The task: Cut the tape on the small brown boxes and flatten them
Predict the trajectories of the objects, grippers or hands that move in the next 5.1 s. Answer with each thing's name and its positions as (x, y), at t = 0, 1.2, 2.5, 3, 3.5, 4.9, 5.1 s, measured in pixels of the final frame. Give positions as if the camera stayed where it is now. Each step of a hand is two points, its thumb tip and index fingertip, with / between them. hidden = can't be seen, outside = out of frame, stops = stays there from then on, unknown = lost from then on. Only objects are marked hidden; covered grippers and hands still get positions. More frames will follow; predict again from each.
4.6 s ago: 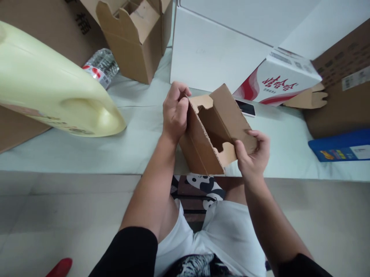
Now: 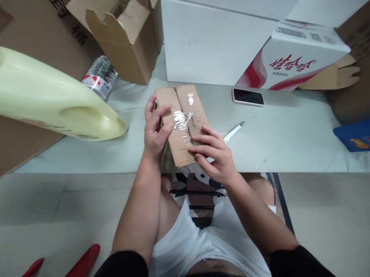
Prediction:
small brown cardboard box: (182, 125) (186, 124) stops
white utility knife: (233, 132) (233, 132) (291, 125) (212, 144) (207, 140) (213, 153) (220, 158)
left hand: (168, 124)/(167, 109) (175, 118)/(177, 112) (178, 117)/(176, 111) (179, 118)/(177, 112) (177, 116)/(177, 113) (175, 117)/(177, 113) (174, 119)/(177, 113)
right hand: (195, 153)/(186, 152) (199, 134)/(187, 122) (253, 138)/(257, 122) (194, 129)/(194, 123) (190, 129)/(191, 125) (196, 138)/(193, 137) (201, 144)/(195, 146)

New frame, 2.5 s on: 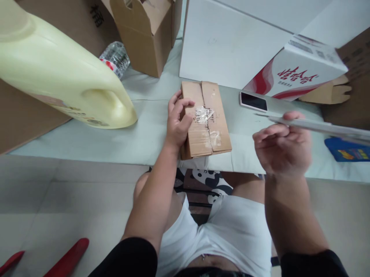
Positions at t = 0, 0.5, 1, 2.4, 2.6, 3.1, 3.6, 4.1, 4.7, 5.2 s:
small brown cardboard box: (205, 120) (201, 120) (201, 120) (202, 120) (202, 120) (203, 120) (204, 118) (202, 119) (204, 118) (199, 105)
white utility knife: (315, 126) (234, 139) (226, 136) (232, 148) (241, 153) (247, 153) (264, 158) (238, 159) (262, 157) (235, 154)
left hand: (194, 112)/(192, 107) (196, 113)/(193, 108) (194, 111)/(192, 109) (191, 112)/(192, 109) (189, 114)/(192, 109) (189, 112)/(190, 109) (189, 113)/(191, 108) (191, 113)/(192, 108) (187, 113)/(187, 107) (178, 110)/(177, 102)
right hand: (271, 137)/(275, 123) (214, 125)/(212, 119) (208, 124)/(208, 121) (215, 134)/(210, 132) (220, 139)/(213, 141) (226, 139)/(218, 141) (237, 138)/(229, 136) (219, 147)/(217, 138) (243, 143)/(246, 136) (237, 150)/(236, 139)

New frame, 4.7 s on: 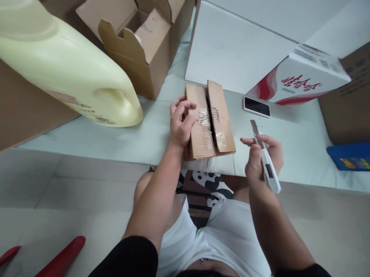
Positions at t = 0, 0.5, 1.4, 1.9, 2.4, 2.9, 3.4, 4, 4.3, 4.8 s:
small brown cardboard box: (208, 121) (202, 107) (223, 121) (227, 119) (225, 122) (224, 129) (222, 142) (221, 149) (223, 137) (218, 136)
white utility knife: (266, 160) (230, 152) stops
left hand: (192, 114)/(192, 109) (182, 112)/(182, 103) (203, 128)/(203, 108) (213, 125)/(198, 119) (189, 110)/(189, 120) (196, 107)/(195, 117) (189, 116)/(196, 113) (206, 139)/(203, 126) (202, 124)/(199, 107) (195, 112)/(197, 102)
right hand: (246, 146)/(249, 140) (239, 154)/(238, 142) (229, 149)/(236, 140) (240, 146)/(253, 142) (255, 138)/(259, 132) (254, 142)/(257, 134) (257, 152)/(256, 142) (259, 154)/(257, 145) (260, 152)/(259, 143) (238, 156)/(244, 141)

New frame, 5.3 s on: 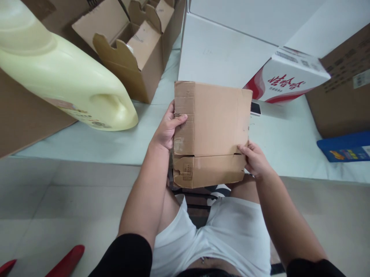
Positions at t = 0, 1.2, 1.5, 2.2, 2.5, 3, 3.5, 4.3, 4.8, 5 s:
small brown cardboard box: (212, 134) (275, 136) (369, 121) (305, 98) stops
small brown cardboard box: (128, 55) (128, 55) (128, 55) (128, 55) (128, 55) (127, 62) (153, 67) (199, 142) (206, 129) (205, 132)
left hand: (188, 116)/(182, 98) (226, 121)/(226, 119) (209, 115)/(214, 122) (206, 114)/(208, 122) (204, 110)/(202, 120) (174, 107)/(174, 117) (162, 114)/(165, 126) (179, 89)/(193, 96) (206, 94)/(198, 86) (203, 100)/(206, 99)
right hand: (237, 144)/(236, 139) (294, 166)/(290, 166) (343, 149)/(357, 156) (294, 114)/(298, 113) (269, 113)/(269, 109) (133, 73)/(119, 48) (163, 81)/(163, 81) (250, 148)/(250, 137) (252, 135)/(259, 116) (246, 140)/(242, 139)

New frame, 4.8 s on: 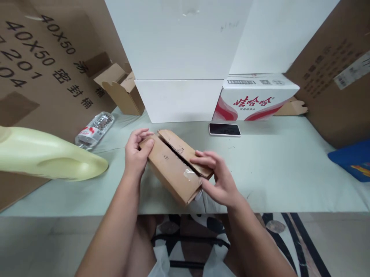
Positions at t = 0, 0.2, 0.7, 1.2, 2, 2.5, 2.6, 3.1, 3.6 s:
small brown cardboard box: (176, 165) (175, 170) (168, 150) (187, 154) (180, 167) (197, 176) (200, 179) (203, 180) (203, 179)
white utility knife: (201, 185) (201, 185) (201, 185) (201, 185) (205, 173) (234, 155) (218, 155) (198, 171) (193, 171)
left hand: (152, 140)/(148, 132) (151, 146)/(157, 142) (130, 142)/(137, 141) (165, 156)/(160, 172) (151, 150)/(156, 144) (169, 158)/(174, 150) (171, 161)/(176, 151) (169, 163)/(170, 146) (169, 162)/(171, 147)
right hand: (198, 178)/(199, 157) (191, 185)/(185, 185) (205, 168)/(199, 149) (193, 165)/(188, 151) (202, 175)/(202, 167) (231, 135)/(222, 141) (205, 142)/(209, 144) (186, 163)/(185, 156) (183, 164)/(184, 159)

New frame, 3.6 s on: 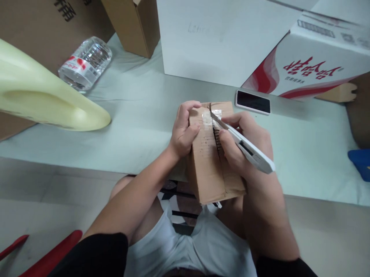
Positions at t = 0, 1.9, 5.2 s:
small brown cardboard box: (215, 152) (217, 119) (202, 158)
left hand: (199, 127)/(201, 108) (170, 102)/(180, 105) unknown
right hand: (221, 132)/(221, 127) (258, 140)/(234, 117) (247, 128)/(245, 131)

